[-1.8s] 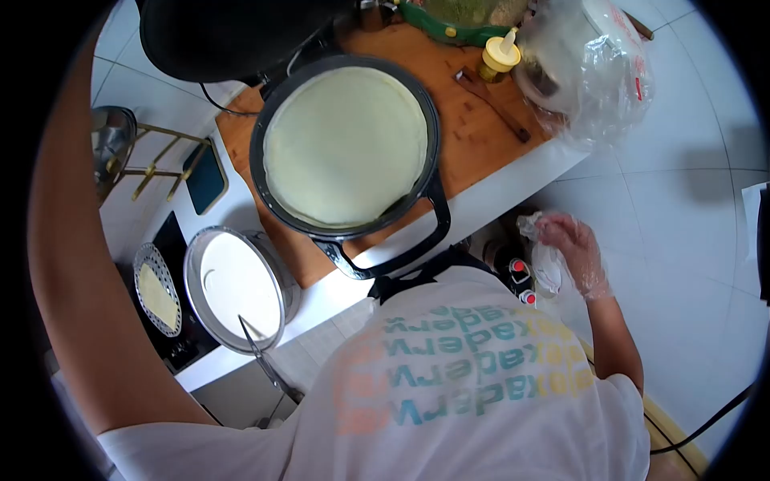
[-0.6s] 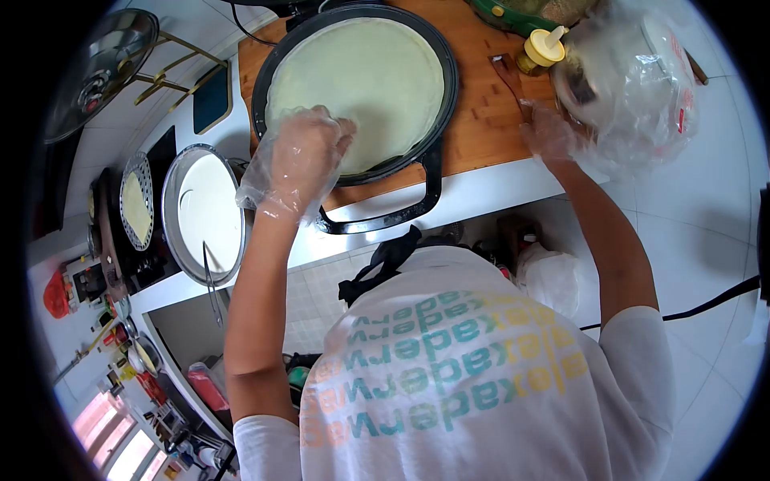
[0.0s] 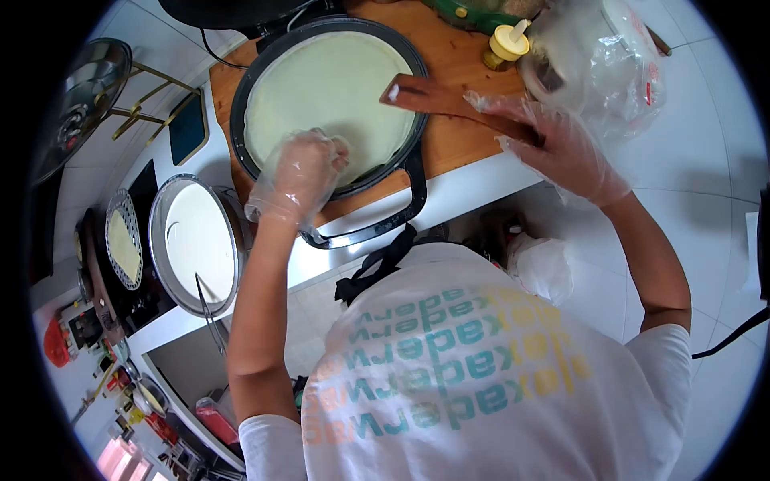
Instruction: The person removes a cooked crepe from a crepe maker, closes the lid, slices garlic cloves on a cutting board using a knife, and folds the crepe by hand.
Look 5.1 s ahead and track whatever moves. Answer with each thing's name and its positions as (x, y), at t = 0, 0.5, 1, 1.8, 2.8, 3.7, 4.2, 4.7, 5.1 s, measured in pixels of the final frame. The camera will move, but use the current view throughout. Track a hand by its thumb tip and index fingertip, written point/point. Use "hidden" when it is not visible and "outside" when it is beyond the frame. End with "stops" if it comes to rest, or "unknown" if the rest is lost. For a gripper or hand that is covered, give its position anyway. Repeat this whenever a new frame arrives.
pale round crepe: (331, 106) (331, 106) (331, 106) (331, 106) (337, 108) (321, 87) (315, 97) (320, 34) (310, 110)
wooden spatula: (457, 105) (453, 131) (455, 156) (474, 165) (516, 166) (372, 130) (371, 133) (381, 102) (389, 78)
left hand: (339, 160)/(338, 152) (320, 136)/(323, 133) (346, 125)/(346, 116) (350, 134)/(354, 137) (356, 162)/(352, 157) (331, 151)/(324, 148) (319, 191)/(312, 179) (306, 199)/(304, 190) (300, 178)/(298, 167)
right hand: (514, 144)/(490, 104) (523, 163)/(506, 121) (515, 183)/(510, 145) (529, 187)/(524, 155) (536, 191)/(530, 202) (363, 136)/(361, 130) (377, 128)/(375, 133) (422, 98)/(417, 89) (445, 104)/(438, 87)

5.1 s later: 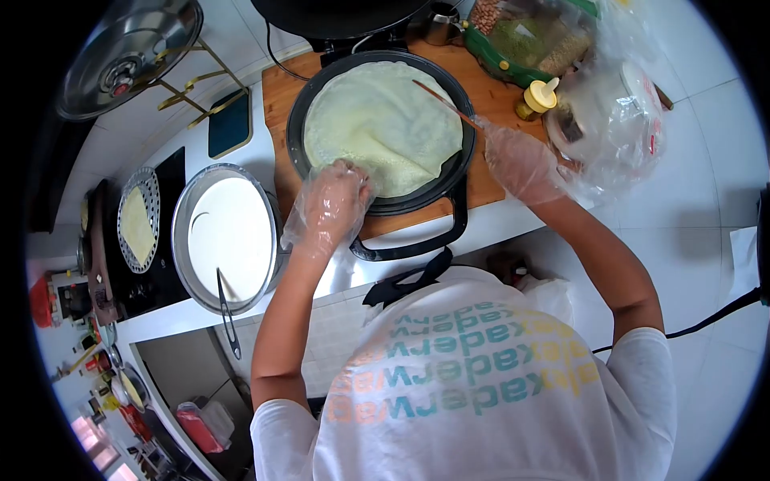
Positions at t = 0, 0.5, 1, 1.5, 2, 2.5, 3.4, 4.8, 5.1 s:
wooden spatula: (461, 115) (458, 156) (411, 166) (496, 134) (500, 132) (459, 128) (510, 116) (475, 101) (460, 104)
left hand: (363, 188)/(362, 178) (343, 150)/(341, 142) (329, 136)/(324, 130) (358, 177)/(369, 172) (394, 150)/(402, 140) (371, 135)/(358, 112) (391, 105)/(380, 75) (388, 106)/(387, 93) (354, 120)/(351, 107)
right hand: (497, 144)/(492, 130) (505, 181)/(488, 154) (458, 191)/(436, 170) (522, 172)/(521, 133) (524, 174)/(522, 138) (487, 156)/(481, 133) (535, 153)/(534, 128) (504, 139)/(495, 116) (488, 133)/(478, 114)

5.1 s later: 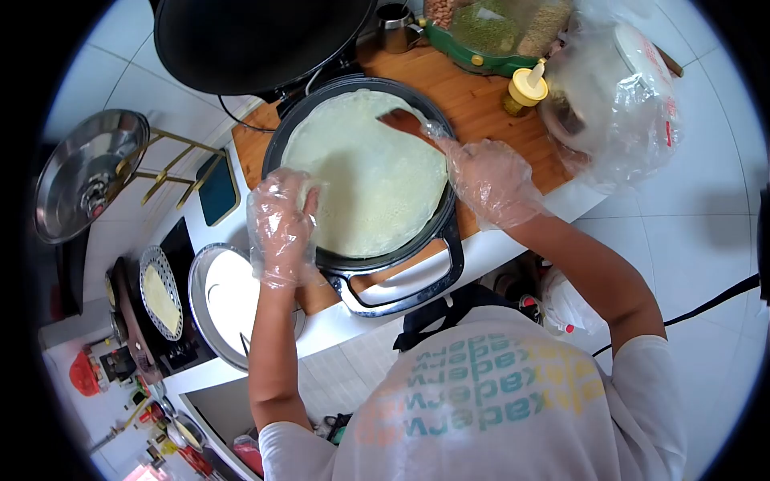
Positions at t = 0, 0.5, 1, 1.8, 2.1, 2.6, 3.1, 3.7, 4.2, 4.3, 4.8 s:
pale round crepe: (363, 173) (363, 173) (363, 173) (350, 183) (354, 181) (354, 179) (343, 182) (337, 186) (330, 183) (327, 189) (345, 173)
wooden spatula: (426, 135) (392, 123) (494, 145) stops
left hand: (313, 191)/(306, 178) (207, 234)/(195, 228) (323, 289)/(309, 279) (325, 326)/(314, 318) (332, 324)/(321, 316) (338, 323)/(329, 314) (341, 325)/(334, 316) (339, 328)/(331, 319) (339, 325)/(330, 316) (337, 325)/(330, 318) (375, 214)/(362, 178)
right hand: (466, 163)/(451, 140) (434, 163)/(413, 133) (513, 182)/(503, 153) (336, 158)/(334, 124) (357, 171)/(357, 137) (343, 156)/(348, 130) (365, 188)/(363, 157) (314, 193)/(300, 165) (334, 227)/(310, 214) (346, 199)/(325, 186) (434, 208)/(424, 199)

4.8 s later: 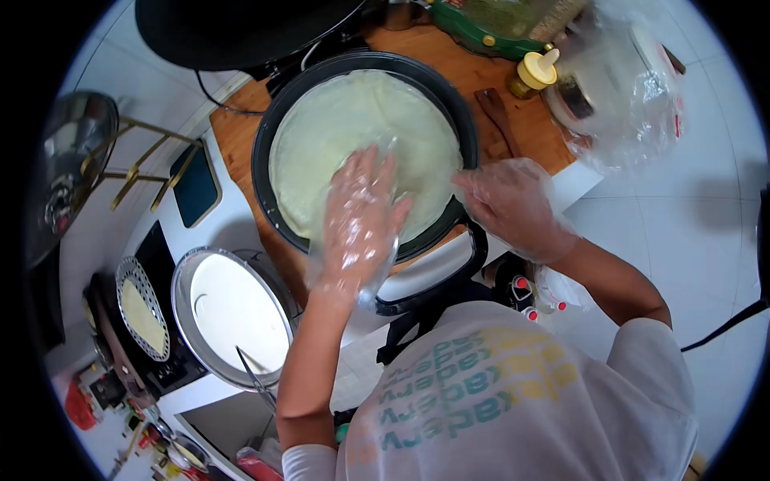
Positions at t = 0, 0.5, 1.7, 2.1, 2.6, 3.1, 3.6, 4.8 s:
pale round crepe: (365, 154) (390, 151) (376, 156) (374, 163) (357, 170) stops
black crepe maker lid: (247, 26) (247, 26) (247, 26) (247, 26) (247, 26) (247, 26) (247, 26) outside
left hand: (403, 199)/(386, 159) (416, 135)/(395, 104) (383, 100)/(357, 71) (250, 105)/(234, 91) (222, 305)/(208, 294) (252, 343)/(235, 334) (309, 358)/(295, 347) (292, 401)/(278, 402)
right hand: (473, 191)/(464, 182) (575, 203)/(572, 184) (487, 176)/(489, 177) (467, 161)/(458, 152) (381, 228)/(351, 214) (345, 230)/(318, 216) outside unknown

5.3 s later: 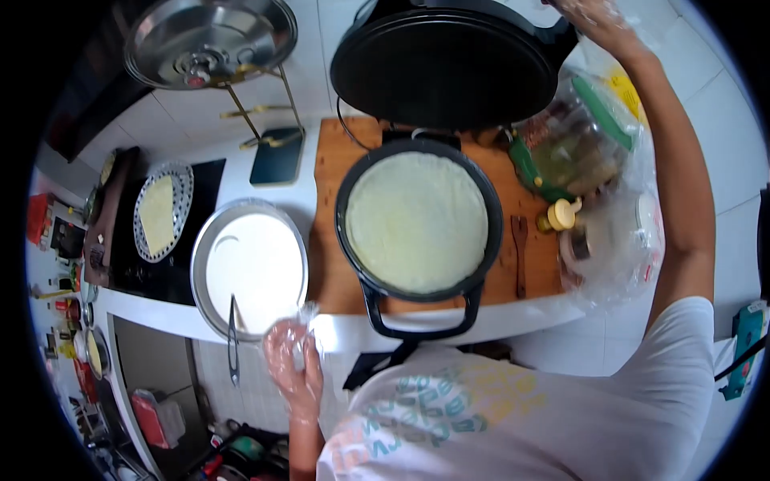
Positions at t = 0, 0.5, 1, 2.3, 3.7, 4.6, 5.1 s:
black crepe maker lid: (445, 66) (424, 219) (418, 212) stops
dark kitchen knife: hidden hidden hidden (96, 260) (96, 260) (86, 247) (86, 253)
left hand: (305, 338)/(302, 330) (340, 331)/(341, 321) (354, 345)/(353, 349) (228, 462)/(233, 477) (100, 358)/(106, 369) (80, 272)/(78, 269) (85, 268)/(83, 268)
right hand: outside (453, 345)/(456, 331) (523, 294)/(527, 287) unknown

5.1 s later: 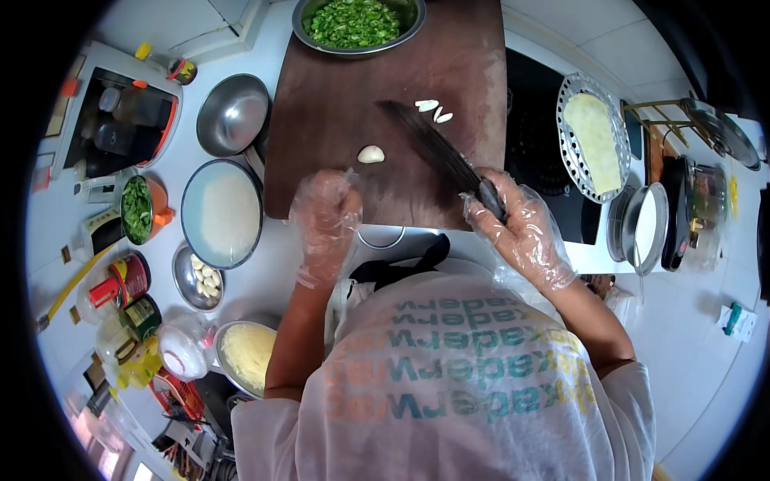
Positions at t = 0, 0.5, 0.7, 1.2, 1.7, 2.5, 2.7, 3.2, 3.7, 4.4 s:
dark kitchen knife: (443, 155) (436, 161) (435, 159) (434, 158) (420, 152) (401, 157) (399, 154) (400, 164) (400, 166) (397, 155)
left hand: (357, 192)/(348, 192) (362, 181)/(368, 168) (371, 177)/(376, 159) (367, 170)/(372, 158) (335, 191)/(335, 197) (375, 186)/(371, 178) (373, 188)/(371, 175) (372, 185)/(373, 165) (372, 188)/(367, 171) (372, 183)/(371, 159)
right hand: (474, 205)/(477, 176) (471, 208)/(475, 179) (470, 206)/(475, 177) (471, 203)/(477, 184) (459, 186)/(463, 175) (446, 185)/(451, 174) (449, 183)/(453, 177) (455, 191)/(461, 185) (456, 192)/(459, 185) (444, 176)/(451, 168)

